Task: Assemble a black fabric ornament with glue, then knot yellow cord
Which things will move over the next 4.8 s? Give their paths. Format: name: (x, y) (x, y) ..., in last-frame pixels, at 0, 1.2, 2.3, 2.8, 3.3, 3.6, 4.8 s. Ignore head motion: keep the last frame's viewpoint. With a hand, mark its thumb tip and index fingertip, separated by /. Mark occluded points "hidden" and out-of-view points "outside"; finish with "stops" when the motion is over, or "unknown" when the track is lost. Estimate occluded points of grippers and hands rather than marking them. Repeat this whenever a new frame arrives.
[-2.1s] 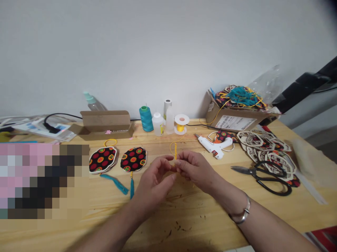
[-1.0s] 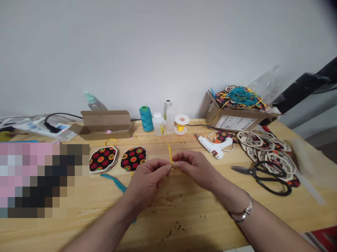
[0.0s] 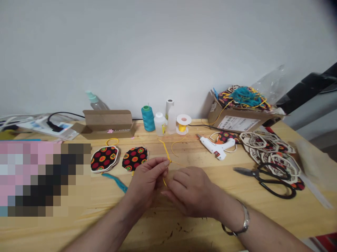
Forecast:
yellow cord: (170, 162) (177, 165) (178, 162) (180, 163) (178, 161) (176, 162) (171, 165)
left hand: (171, 161)/(169, 164) (178, 167)/(180, 171) (173, 163)/(174, 167) (177, 174)/(179, 178) (175, 171)/(173, 166) (176, 168)/(180, 165) (171, 161)/(170, 164)
right hand: (171, 188)/(172, 188) (177, 162)/(180, 166) (180, 160)/(183, 165) (180, 159)/(181, 164) (177, 163)/(181, 167) (177, 165)/(178, 169) (173, 175)/(173, 177)

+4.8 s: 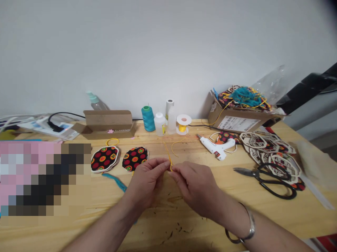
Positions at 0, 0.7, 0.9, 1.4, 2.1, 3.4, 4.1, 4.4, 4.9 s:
yellow cord: (171, 165) (173, 164) (175, 165) (177, 165) (175, 163) (179, 163) (176, 162) stops
left hand: (171, 161)/(171, 164) (174, 163)/(172, 166) (176, 165)/(176, 168) (177, 167)/(178, 169) (176, 167)/(177, 170) (174, 176)/(181, 177) (176, 169)/(180, 167) (173, 168)/(178, 168) (175, 168)/(180, 171)
right hand: (173, 175)/(174, 177) (180, 158)/(178, 160) (175, 161)/(176, 163) (177, 163)/(180, 166) (175, 162)/(177, 167) (179, 158)/(181, 163) (176, 163)/(178, 168) stops

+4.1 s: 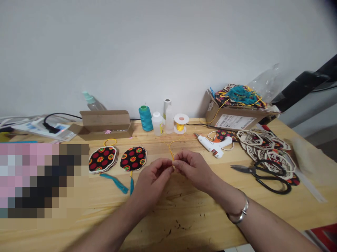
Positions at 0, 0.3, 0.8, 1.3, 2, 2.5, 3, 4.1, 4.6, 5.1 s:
left hand: (174, 167)/(178, 166) (171, 167)/(176, 166) (172, 167)/(177, 170) (173, 171)/(175, 158) (173, 167)/(176, 170) (173, 168)/(175, 170) (174, 168)/(177, 169) (168, 161)/(170, 166) (173, 164)/(175, 167) (176, 167)/(181, 165)
right hand: (173, 162)/(176, 167) (173, 163)/(176, 167) (173, 163)/(175, 168) (173, 164)/(175, 168) (172, 164)/(175, 166) (171, 164)/(175, 167) (172, 164)/(175, 166) (170, 186)/(167, 186) (175, 157)/(174, 161) (173, 162)/(177, 166)

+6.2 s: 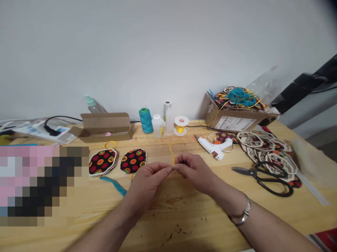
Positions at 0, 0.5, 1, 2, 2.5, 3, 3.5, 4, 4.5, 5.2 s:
left hand: (174, 167)/(177, 170) (168, 168)/(172, 168) (171, 178)/(181, 178) (174, 170)/(176, 173) (172, 166)/(172, 170) (168, 161)/(168, 165) (167, 162)/(167, 164) (174, 168)/(178, 165) (176, 169)/(180, 166) (174, 168)/(176, 171)
right hand: (173, 166)/(176, 169) (179, 159)/(179, 163) (176, 159)/(180, 163) (173, 167)/(176, 170) (175, 162)/(172, 164) (176, 169)/(177, 172) (169, 187)/(167, 183) (171, 162)/(173, 165) (174, 163)/(178, 166) (174, 166)/(175, 168)

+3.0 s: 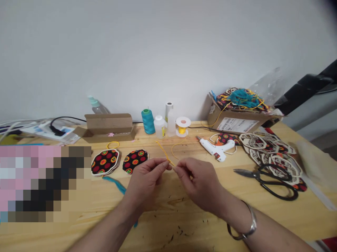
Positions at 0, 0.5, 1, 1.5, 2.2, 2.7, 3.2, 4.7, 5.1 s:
yellow cord: (170, 162) (170, 163) (174, 161) (177, 163) (176, 164) (177, 163) (178, 160) (175, 166) (174, 166)
left hand: (169, 162)/(170, 165) (169, 163)/(169, 165) (176, 169)/(180, 166) (178, 170)/(182, 168) (176, 169)/(178, 172) (172, 166)/(174, 169) (171, 173)/(176, 174) (175, 170)/(175, 175) (175, 170)/(175, 175)
right hand: (178, 170)/(179, 173) (171, 188)/(169, 184) (173, 163)/(175, 166) (176, 164)/(180, 167) (175, 167)/(177, 169) (180, 161)/(181, 166) (182, 158)/(182, 162) (175, 168)/(177, 171) (174, 168)/(176, 169)

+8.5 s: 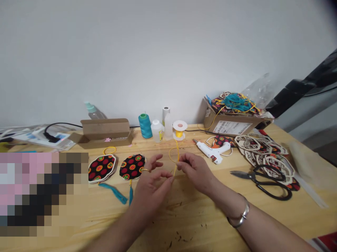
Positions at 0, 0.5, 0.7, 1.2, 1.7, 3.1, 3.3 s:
yellow cord: (177, 164) (175, 167) (173, 168) (172, 170) stops
left hand: (171, 176)/(173, 180) (173, 182)/(176, 183) (172, 177)/(171, 169) (172, 175)/(177, 173) (173, 175)/(173, 179) stops
right hand: (179, 164)/(180, 168) (173, 168)/(178, 172) (173, 170)/(177, 174) (173, 172)/(174, 176) stops

